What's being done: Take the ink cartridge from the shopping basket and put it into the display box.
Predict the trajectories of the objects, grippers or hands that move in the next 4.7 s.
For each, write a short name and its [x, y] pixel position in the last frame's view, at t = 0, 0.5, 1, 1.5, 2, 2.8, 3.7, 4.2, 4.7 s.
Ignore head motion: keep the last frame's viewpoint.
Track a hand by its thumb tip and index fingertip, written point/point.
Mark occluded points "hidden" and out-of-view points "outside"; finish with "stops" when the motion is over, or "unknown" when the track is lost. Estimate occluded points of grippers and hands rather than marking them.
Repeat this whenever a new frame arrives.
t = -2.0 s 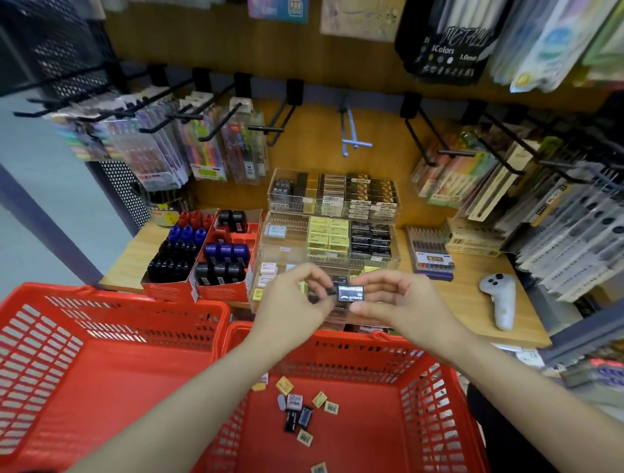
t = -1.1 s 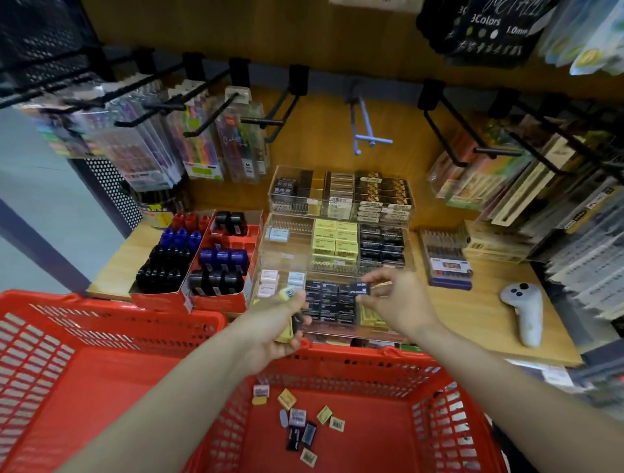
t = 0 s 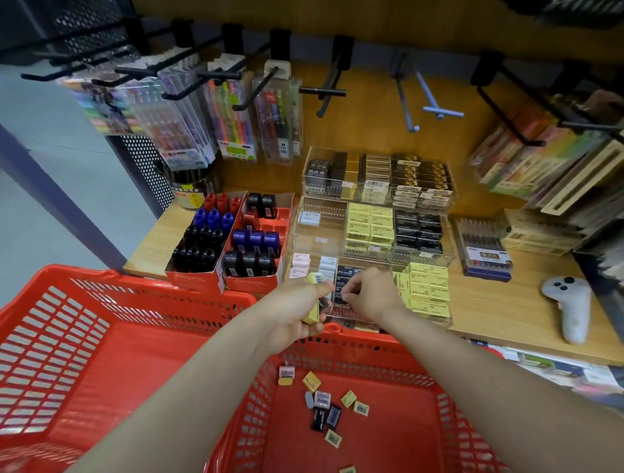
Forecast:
yellow cartridge box: [312, 311] [315, 312] [357, 297] [407, 286] [432, 307] hidden hidden hidden hidden
black cartridge box: hidden hidden [342, 296] [374, 285] [381, 303] [402, 308] [362, 296] hidden hidden
yellow cartridge box: hidden hidden hidden [363, 292] [373, 298] [388, 307] [331, 281] [356, 285] [445, 290]
left hand: [335, 283]/[331, 288] [339, 284]/[336, 290] [368, 307]/[358, 307] [398, 296]/[394, 277] [393, 311]/[388, 289] [412, 319]/[411, 286] [333, 288]/[335, 275] [352, 288]/[349, 276] [360, 297]/[370, 271]
right hand: [347, 292]/[343, 296] [346, 296]/[350, 290] [363, 293]/[364, 285] [415, 297]/[414, 272] [441, 312]/[437, 301] [405, 302]/[409, 291] [368, 297]/[359, 294] [362, 274]/[352, 270] [444, 290]/[445, 278]

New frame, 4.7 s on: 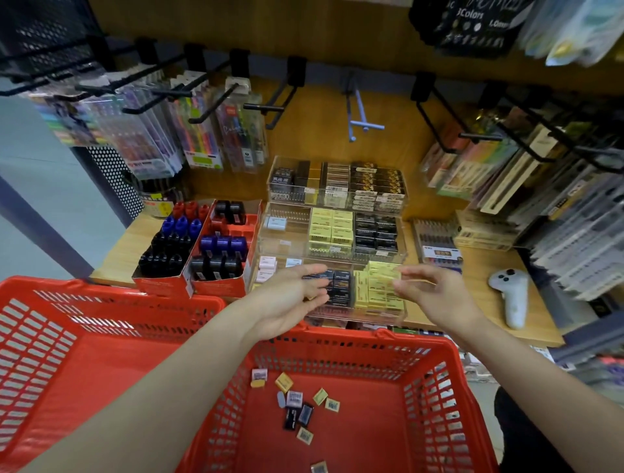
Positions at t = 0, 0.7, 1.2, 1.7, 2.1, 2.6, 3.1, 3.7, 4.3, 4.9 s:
yellow cartridge box: [394, 283] [400, 301] [395, 297] stops
yellow cartridge box: hidden [341, 292] [365, 275] [368, 273] [373, 270] [362, 275] stops
left hand: [319, 293]/[328, 269] [348, 298]/[346, 282] [368, 287]/[364, 265] [369, 258]/[365, 275] [351, 296]/[343, 271] [360, 301]/[351, 275] [316, 431]/[321, 424] outside/[296, 454] [298, 446]/[291, 428] [264, 424]/[266, 422]
right hand: [393, 283]/[394, 272] [405, 310]/[405, 295] [388, 309]/[406, 286] [369, 282]/[374, 259] [371, 277]/[374, 255] [363, 281]/[366, 260] [356, 428]/[352, 415] outside/[332, 449] [326, 456]/[319, 437] [297, 458]/[289, 423]

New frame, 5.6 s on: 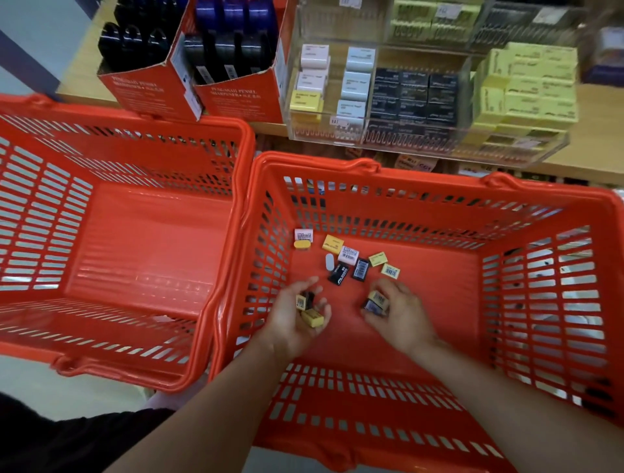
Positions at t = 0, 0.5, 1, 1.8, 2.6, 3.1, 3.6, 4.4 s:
black cartridge box: [373, 308] hidden hidden [413, 281] outside hidden hidden outside
yellow cartridge box: hidden hidden hidden [332, 275] [551, 93] outside outside [466, 68]
left hand: [321, 282]/[321, 282] [350, 287]/[355, 280] [343, 302]/[341, 291] [376, 287]/[368, 273] outside outside outside [557, 52]/[542, 36]
right hand: [361, 312]/[367, 290] [372, 303]/[366, 258] [342, 283]/[351, 247] [399, 300]/[395, 281] outside unknown

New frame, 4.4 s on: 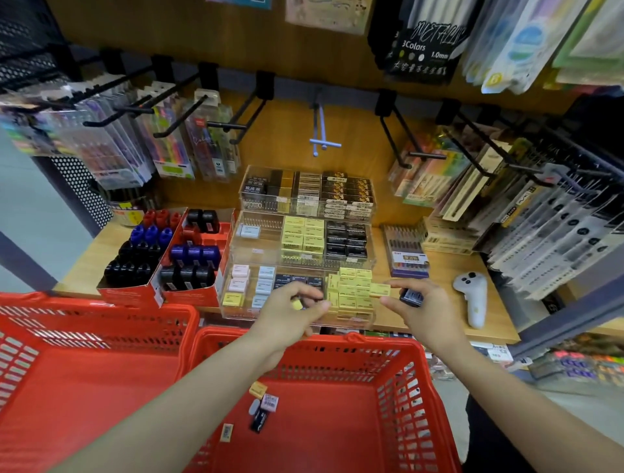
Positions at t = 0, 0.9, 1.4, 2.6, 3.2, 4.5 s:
yellow cartridge box: [380, 290] [354, 289] [343, 305] [344, 297] hidden hidden
black cartridge box: [411, 297] [381, 294] [359, 306] [358, 296] [369, 293] [370, 242]
yellow cartridge box: [297, 304] [291, 315] [309, 313] [312, 300] [305, 303] [277, 279]
left hand: [329, 301]/[325, 292] [322, 314]/[320, 308] [326, 314]/[329, 297] [328, 304]/[325, 282] [330, 305]/[330, 297] [313, 275]/[311, 271]
right hand: [378, 299]/[382, 284] [355, 295]/[358, 280] [326, 303]/[345, 303] [331, 305]/[340, 282] [350, 305]/[355, 285] [364, 249]/[375, 230]

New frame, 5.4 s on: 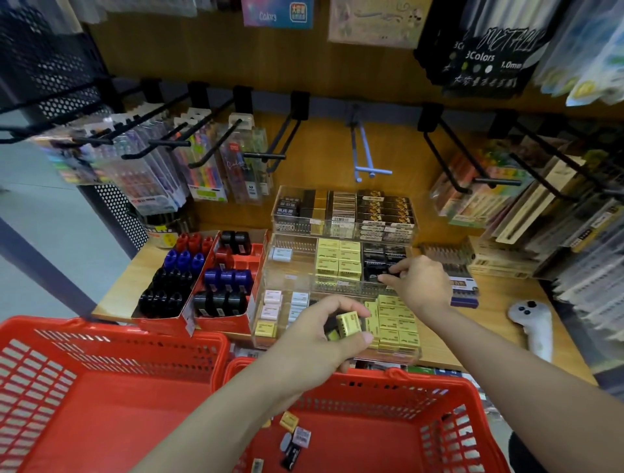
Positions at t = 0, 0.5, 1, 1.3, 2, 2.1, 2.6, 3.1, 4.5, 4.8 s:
yellow cartridge box: hidden [413, 313] [425, 315] [403, 309] [394, 301] [388, 301] stops
yellow cartridge box: [436, 316] [426, 333] hidden hidden hidden hidden hidden [413, 320] [405, 299] [405, 299]
yellow cartridge box: [348, 324] [345, 327] [339, 332] [337, 329] [343, 334] [345, 336] [346, 336] [357, 337] stops
black cartridge box: [331, 325] [329, 328] [324, 334] [321, 331] [328, 336] [329, 338] [330, 338] [334, 343] stops
left hand: [370, 333]/[372, 316] [368, 334]/[366, 319] [364, 336]/[362, 321] [359, 330]/[358, 318] [366, 335]/[365, 323] [368, 336]/[365, 324] [368, 341]/[364, 321] [370, 341]/[371, 328] [374, 338]/[375, 327] [376, 339]/[376, 328]
right hand: [380, 271]/[393, 267] [406, 314]/[398, 288] [417, 309]/[425, 307] [406, 307]/[410, 302] [398, 301]/[403, 289] [392, 300]/[398, 289] [415, 306]/[422, 291] [408, 338]/[418, 304] [407, 295]/[413, 300] [405, 291]/[418, 296]

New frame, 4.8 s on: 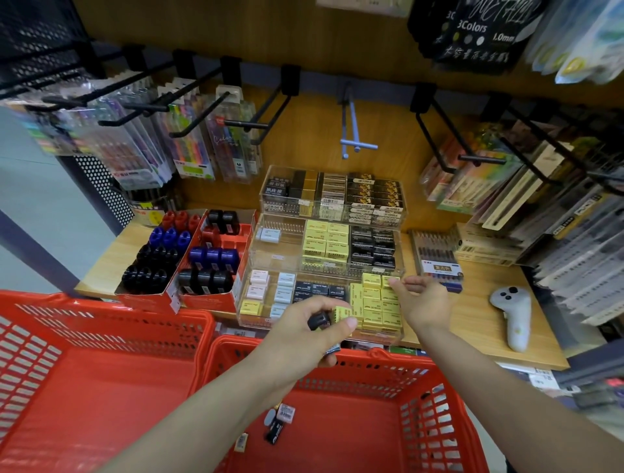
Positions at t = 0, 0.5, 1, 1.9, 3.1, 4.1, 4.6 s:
yellow cartridge box: [343, 315] [344, 314] [362, 323] [382, 298] hidden hidden hidden
black cartridge box: [319, 321] [320, 319] [329, 328] [318, 309] [312, 307] [319, 287] [305, 303]
black and yellow cartridge boxes: [332, 349] [334, 348] [339, 358] [326, 321] [309, 339] [276, 307] [271, 316]
left hand: [357, 317]/[358, 306] [358, 315]/[360, 303] [370, 327]/[364, 310] [342, 329]/[350, 303] [334, 343]/[330, 291] [278, 292]/[278, 289] [277, 292]/[275, 290]
right hand: [390, 274]/[403, 280] [359, 272]/[408, 275] [377, 363]/[363, 305] [365, 300]/[392, 293] [309, 327]/[318, 307] [319, 293]/[321, 279] [307, 316]/[310, 306]

